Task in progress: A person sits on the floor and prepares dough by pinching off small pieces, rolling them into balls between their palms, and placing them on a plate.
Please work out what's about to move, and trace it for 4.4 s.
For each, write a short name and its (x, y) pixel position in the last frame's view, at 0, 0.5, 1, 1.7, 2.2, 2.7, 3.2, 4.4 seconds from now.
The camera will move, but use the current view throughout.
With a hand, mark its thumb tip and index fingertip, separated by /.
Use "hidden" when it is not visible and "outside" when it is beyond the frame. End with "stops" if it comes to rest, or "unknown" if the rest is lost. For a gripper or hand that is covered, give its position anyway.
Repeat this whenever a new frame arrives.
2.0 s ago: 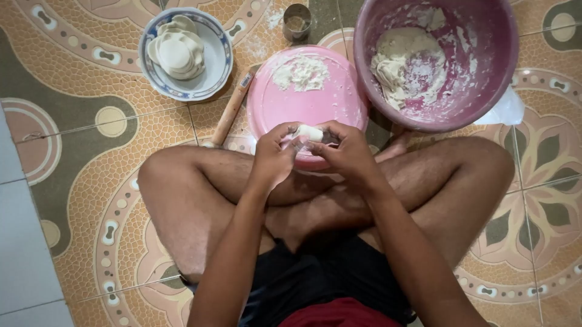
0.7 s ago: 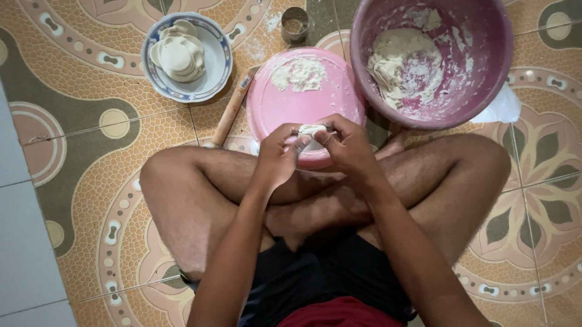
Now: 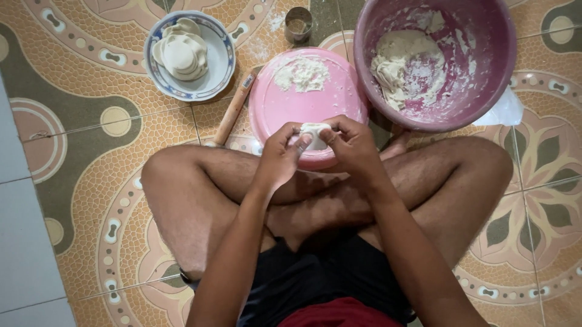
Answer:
right hand: (320, 131)/(317, 131) (314, 138)/(315, 125) (317, 136)/(319, 130) (313, 142)/(315, 132) (316, 135)/(316, 132) stops

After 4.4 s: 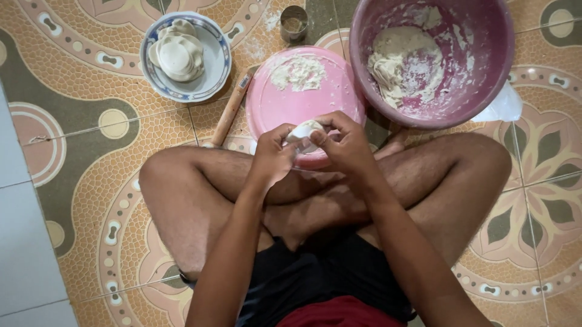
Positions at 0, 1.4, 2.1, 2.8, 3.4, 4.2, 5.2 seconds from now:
small piece of white dough: (305, 133) (303, 132) (297, 130) (285, 124) (290, 126) stops
left hand: (307, 145)/(307, 136) (307, 144)/(305, 129) (265, 108)/(303, 110) (254, 104)/(284, 104) (252, 109)/(289, 107) (255, 117)/(290, 110) (276, 118)/(286, 111)
right hand: (308, 135)/(312, 126) (311, 133)/(311, 132) (311, 129)/(314, 118) (294, 83)/(300, 82) (299, 117)/(302, 119) (290, 161)/(282, 127) (291, 164)/(287, 139)

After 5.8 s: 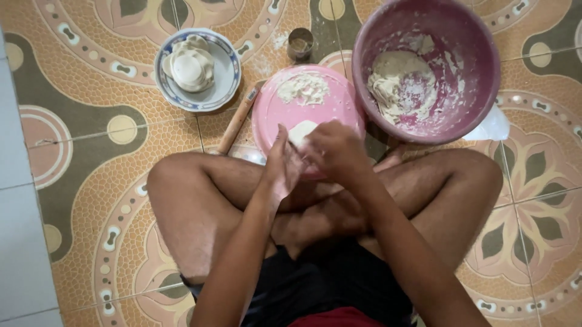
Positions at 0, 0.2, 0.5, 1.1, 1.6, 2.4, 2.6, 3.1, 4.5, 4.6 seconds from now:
wooden rolling pin: (237, 119) (237, 119) (237, 119) (237, 119) (237, 119) (237, 119) (237, 119) (237, 119) (251, 105) (279, 113)
left hand: (280, 127)/(302, 124) (283, 124)/(297, 120) (271, 119)/(290, 115) (264, 119)/(291, 115) (262, 122)/(293, 115) (277, 121)/(304, 119) (272, 124)/(300, 120) (289, 126)/(306, 125) (251, 124)/(246, 119) (269, 130)/(274, 115)
right hand: (307, 148)/(311, 144) (319, 124)/(324, 121) (312, 106)/(318, 100) (314, 119)/(322, 120) (303, 125)/(309, 117) (306, 154)/(307, 122) (310, 165)/(314, 135) (302, 158)/(302, 127) (321, 134)/(329, 124) (337, 120)/(345, 127)

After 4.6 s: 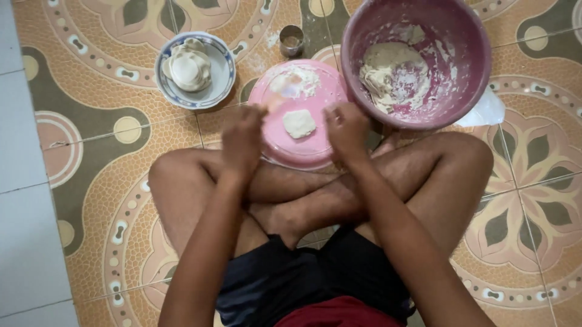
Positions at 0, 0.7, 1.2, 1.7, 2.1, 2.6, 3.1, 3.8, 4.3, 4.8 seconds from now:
wooden rolling pin: (267, 106) (297, 125) (277, 132) (279, 131) (282, 127) (289, 127) (290, 121) (289, 122) (291, 129) (293, 134)
left hand: (259, 123)/(264, 109) (282, 131)/(268, 104) (274, 126)/(261, 106) (268, 107)/(249, 86) (276, 116)/(255, 93) (283, 103)/(261, 82) (286, 93)/(261, 75) (285, 93)/(260, 74) (292, 117)/(265, 93) (295, 125)/(268, 102)
right hand: (324, 111)/(333, 118) (314, 122)/(328, 117) (283, 124)/(291, 95) (284, 111)/(295, 82) (294, 119)/(306, 88) (285, 109)/(312, 76) (291, 96)/(303, 66) (291, 93)/(303, 64) (291, 121)/(306, 89) (292, 129)/(308, 96)

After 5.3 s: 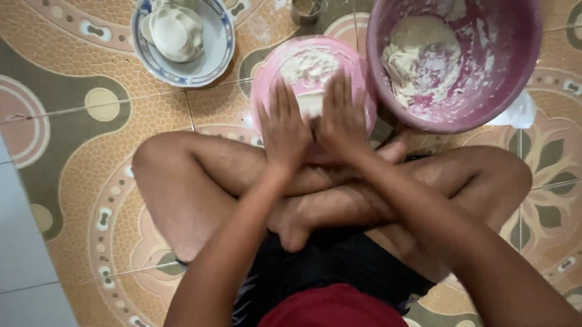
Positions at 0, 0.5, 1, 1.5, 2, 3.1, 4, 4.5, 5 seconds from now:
wooden rolling pin: (313, 127) (313, 85) (304, 71) (309, 57) (324, 121) (271, 72) (274, 73) stops
left hand: (308, 111)/(289, 86) (310, 72)/(282, 44) (304, 60)/(273, 35) (304, 46)/(275, 18) (327, 132)/(317, 115) (277, 91)/(272, 90) (280, 92)/(276, 91) stops
right hand: (318, 112)/(331, 80) (312, 73)/(338, 35) (305, 56)/(331, 18) (302, 51)/(333, 6) (366, 79)/(362, 50) (308, 95)/(307, 80) (311, 102)/(308, 87) (307, 106)/(309, 93) (307, 105)/(310, 97)

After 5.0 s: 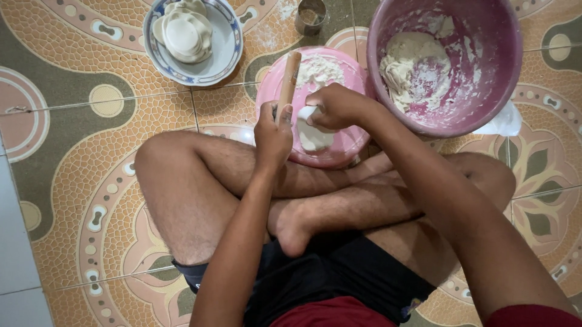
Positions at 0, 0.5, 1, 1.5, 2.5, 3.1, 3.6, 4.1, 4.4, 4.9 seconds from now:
small piece of white dough: (313, 130) (314, 131) (316, 131) (322, 128) (327, 124) (326, 123) (328, 121) (330, 121) (332, 122) (333, 117)
wooden rolling pin: (286, 91) (280, 92) (267, 95) (254, 95) (236, 93) stops
left hand: (289, 107)/(285, 109) (287, 109)/(276, 109) (276, 109)/(262, 109) (264, 97)/(251, 92) (306, 129)/(308, 122) (307, 132)/(303, 125) (311, 131)/(306, 126) (313, 131)/(312, 127) (317, 133)/(314, 130) (324, 133)/(322, 100)
right hand: (311, 122)/(314, 115) (310, 122)/(302, 109) (320, 122)/(317, 110) (324, 127)/(326, 111) (331, 132)/(334, 124) (329, 129)/(333, 124) (331, 127)/(326, 122) (331, 132)/(326, 123) (330, 133)/(328, 124) (337, 126)/(333, 117)

